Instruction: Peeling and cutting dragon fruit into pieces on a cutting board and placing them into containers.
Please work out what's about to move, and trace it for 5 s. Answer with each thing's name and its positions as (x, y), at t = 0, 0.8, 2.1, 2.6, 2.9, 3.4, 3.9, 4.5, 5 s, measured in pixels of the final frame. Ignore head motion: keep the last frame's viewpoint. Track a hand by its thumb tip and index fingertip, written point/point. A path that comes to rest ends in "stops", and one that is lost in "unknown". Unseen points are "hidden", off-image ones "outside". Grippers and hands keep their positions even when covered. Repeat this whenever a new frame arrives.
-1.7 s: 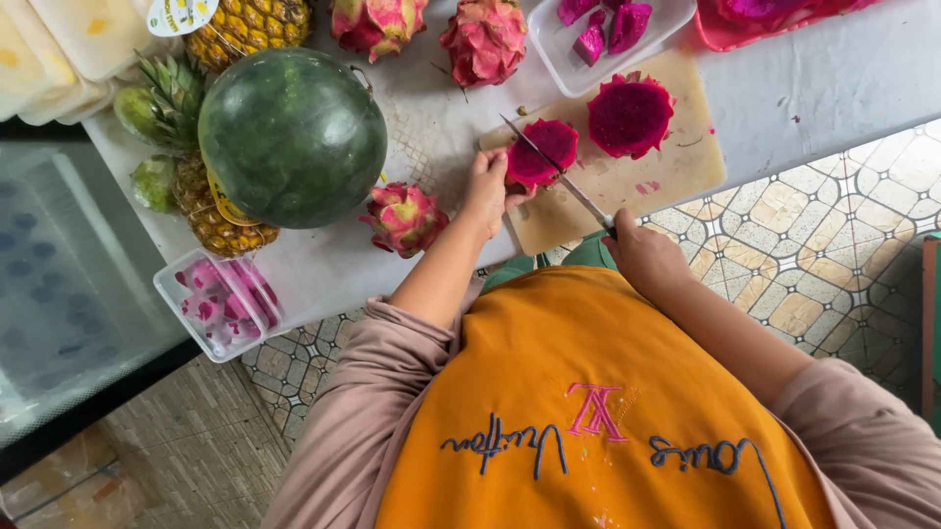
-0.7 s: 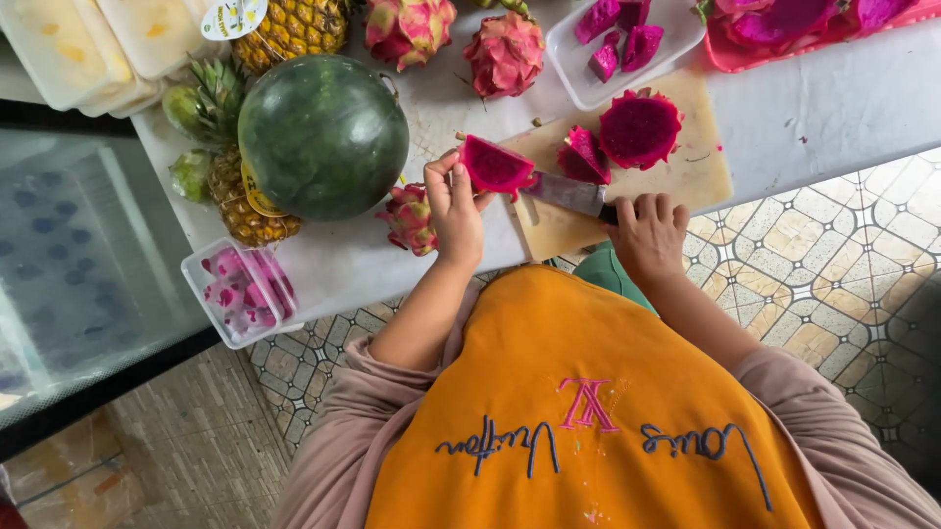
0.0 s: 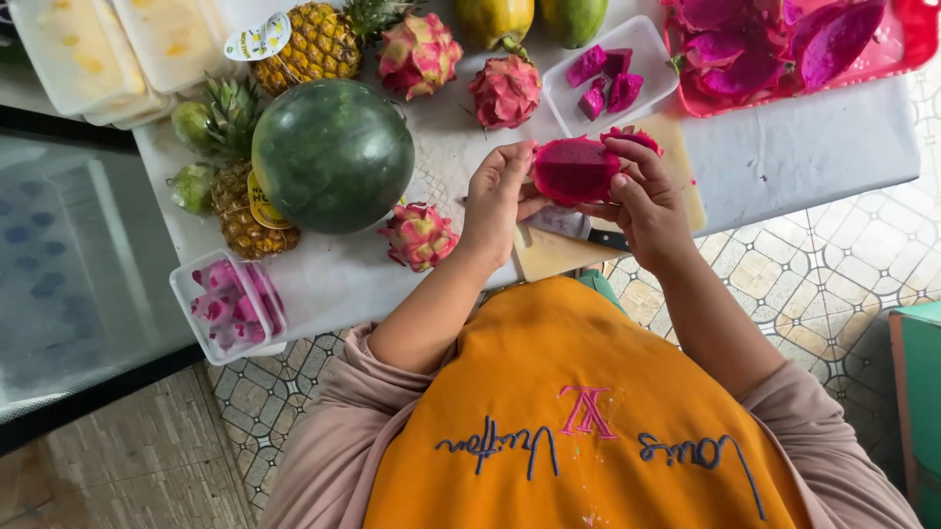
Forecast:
black-handled kitchen knife: (563, 223) (563, 223) (563, 223) (563, 223) (574, 226) (639, 262) (699, 155) (699, 113) (710, 126)
dragon fruit wedge: (575, 170) (583, 166) (583, 144) (522, 163) (496, 181) (432, 132) (578, 95) (592, 87) (585, 90)
left hand: (524, 151)/(535, 146) (525, 157)/(531, 152) (531, 151)/(530, 145) (478, 171)/(521, 161) (467, 166)/(498, 166) (399, 121)/(434, 112) (559, 63)/(579, 85) (570, 65)/(589, 84) (563, 63)/(582, 85)
right hand: (619, 176)/(613, 142) (634, 158)/(630, 143) (624, 161)/(625, 145) (563, 183)/(565, 163) (625, 254)/(617, 225) (688, 321)/(678, 290) (769, 221)/(768, 185) (782, 167)/(771, 132) (787, 168)/(773, 136)

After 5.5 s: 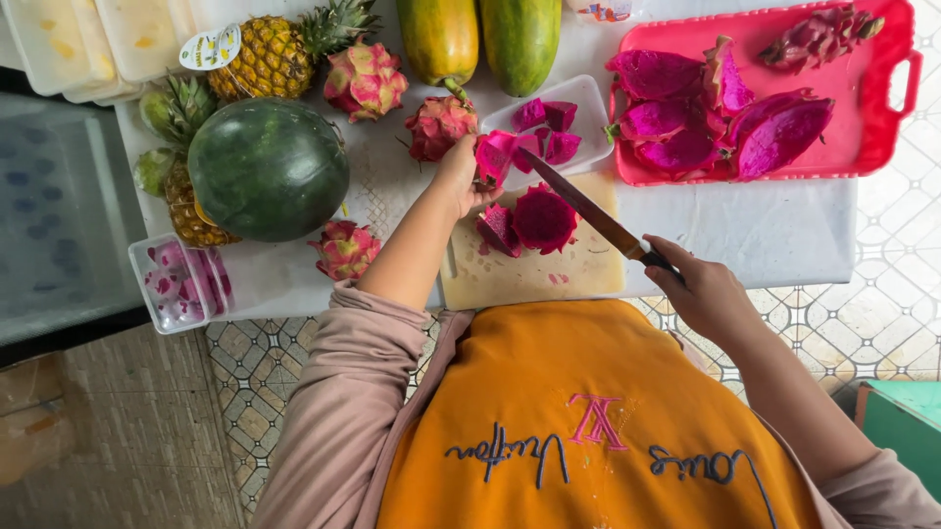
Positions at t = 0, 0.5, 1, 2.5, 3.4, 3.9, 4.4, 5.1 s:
black-handled kitchen knife: (600, 217) (588, 232) (585, 232) (595, 230) (611, 193) (595, 214) (592, 225) (633, 209)
dragon fruit wedge: (496, 157) (485, 140) (488, 139) (487, 139) (508, 121) (499, 150) (498, 153) (481, 140)
left hand: (476, 138)/(494, 153) (459, 115)/(476, 118) (457, 117)/(478, 119) (461, 123)/(485, 132) (498, 121)/(500, 117) (470, 137)/(498, 151) (478, 144)/(499, 159) (457, 124)/(469, 133)
right hand: (655, 272)/(649, 239) (664, 284)/(655, 245) (659, 284)/(649, 245) (655, 278)/(648, 242) (677, 207)/(671, 188) (664, 255)/(658, 231) (644, 268)/(643, 246) (676, 263)/(678, 244)

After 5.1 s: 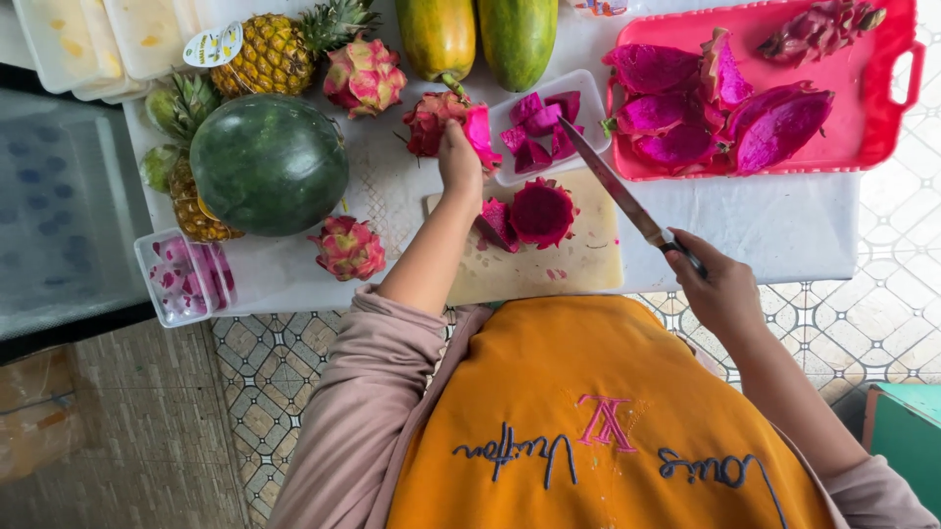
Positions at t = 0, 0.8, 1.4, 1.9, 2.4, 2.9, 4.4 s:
black-handled kitchen knife: (629, 201) (775, 264) (660, 204) (537, 279) (455, 252) stops
dragon fruit wedge: (479, 135) (708, 93) stops
dragon fruit wedge: (497, 223) (497, 223) (477, 227) (427, 218) (404, 226) (363, 237) (334, 245)
left hand: (454, 117)/(467, 127) (674, 51)/(679, 42) (473, 206)/(483, 196) (421, 193)/(431, 186) (395, 200)/(416, 202) (384, 202)/(394, 181) (350, 206)/(360, 193)
right hand: (673, 255)/(675, 236) (764, 342)/(748, 344) (634, 293)/(654, 285) (592, 328)/(596, 306) (475, 249)/(484, 214) (456, 218)/(452, 195) (455, 228)/(456, 203)

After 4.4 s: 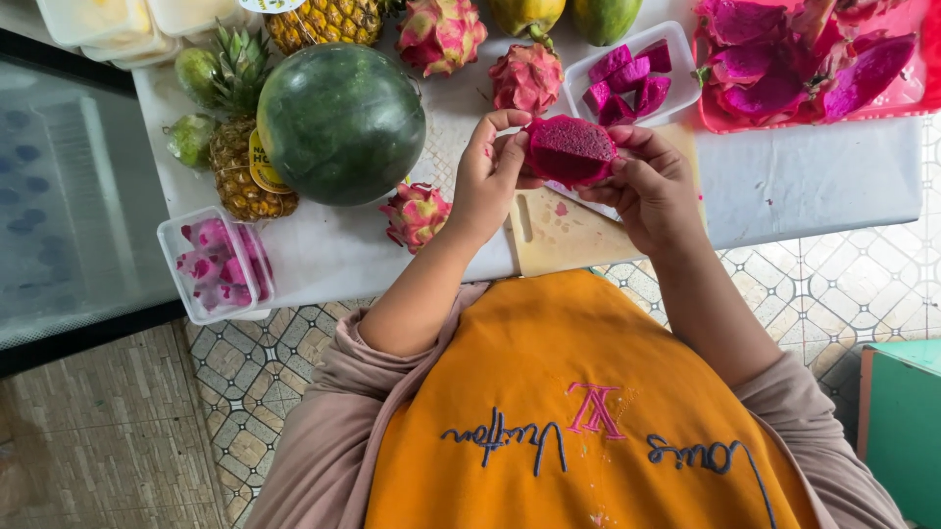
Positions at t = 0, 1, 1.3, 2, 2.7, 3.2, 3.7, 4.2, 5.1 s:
black-handled kitchen knife: (595, 206) (595, 206) (592, 198) (757, 215) (728, 132) (717, 129) (732, 146) (714, 144) (727, 139)
dragon fruit wedge: (569, 151) (533, 153) (510, 160) (576, 100) (648, 74) (651, 76) (635, 85) (631, 96) (610, 93)
left hand: (519, 134)/(524, 122) (503, 142)/(540, 135) (478, 152)/(515, 143) (550, 83)/(586, 84) (618, 61)/(640, 75) (615, 63)/(631, 87) (598, 75)/(603, 95) (597, 86)/(606, 107) (572, 82)/(588, 106)
right hand: (616, 162)/(615, 135) (607, 192)/(601, 175) (648, 244)/(637, 219) (775, 301)/(779, 276) (794, 190)/(790, 158) (780, 185)/(773, 153) (804, 193)/(788, 164) (771, 198)/(761, 175) (783, 193)/(777, 172)

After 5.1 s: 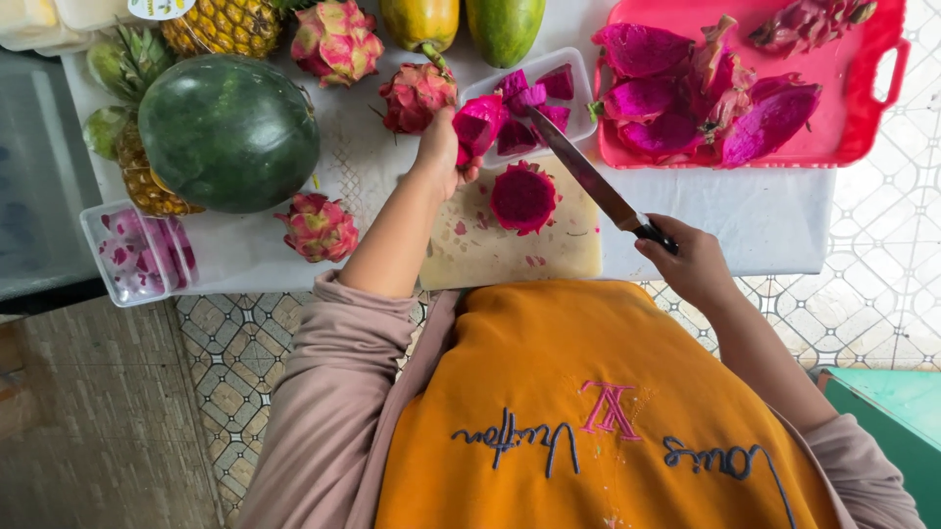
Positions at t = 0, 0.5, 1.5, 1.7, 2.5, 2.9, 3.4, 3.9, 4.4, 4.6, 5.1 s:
black-handled kitchen knife: (595, 182) (578, 198) (562, 197) (568, 197) (572, 203) (615, 191) (748, 219) (822, 239) (854, 81) (851, 47) (821, 74)
dragon fruit wedge: (478, 126) (483, 114) (485, 117) (487, 122) (486, 132) (449, 140) (440, 159) (793, 25) (776, 63) stops
left hand: (450, 109)/(471, 133) (449, 103)/(480, 120) (457, 112)/(479, 130) (458, 112)/(474, 130) (469, 133)/(489, 140) (425, 131)/(445, 144) (402, 151)/(426, 140) (819, 54)/(785, 48) (442, 68)/(461, 84) (411, 164)/(435, 167) (427, 129)/(446, 131)
right hand: (645, 243)/(647, 219) (641, 243)/(639, 214) (617, 240)/(617, 218) (622, 238)/(623, 214) (611, 243)/(612, 221) (649, 238)/(656, 212) (749, 265)/(769, 251) (773, 303)/(770, 299) (813, 177)/(833, 158) (812, 157)/(825, 126) (591, 79)/(580, 72)

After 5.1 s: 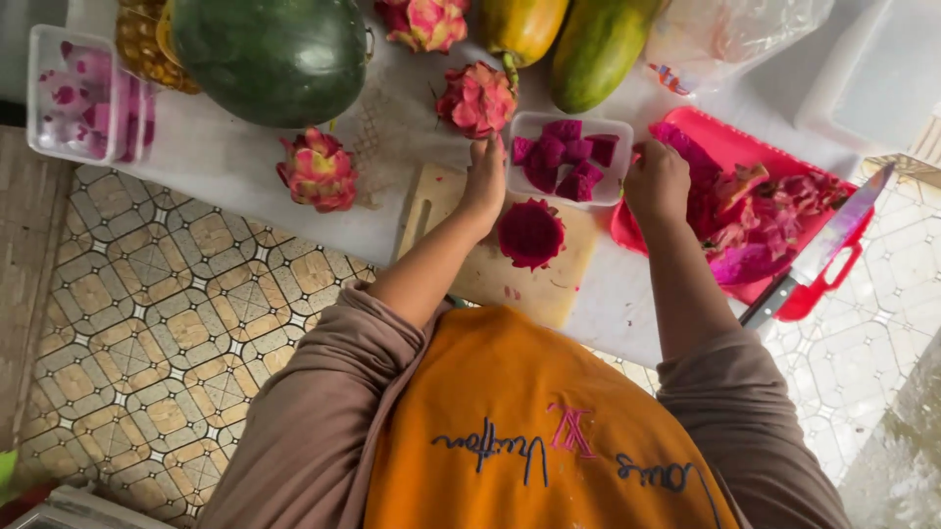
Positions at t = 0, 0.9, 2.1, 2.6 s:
clear plastic container of dragon fruit chunks: (569, 159) (572, 158) (599, 190) (642, 312)
left hand: (493, 133)/(500, 142) (508, 124)/(504, 136) (505, 121)/(515, 134) (626, 263)/(599, 254)
right hand: (642, 159)/(635, 148) (628, 165)/(627, 166) (671, 202)/(676, 200) (693, 331)/(698, 331)

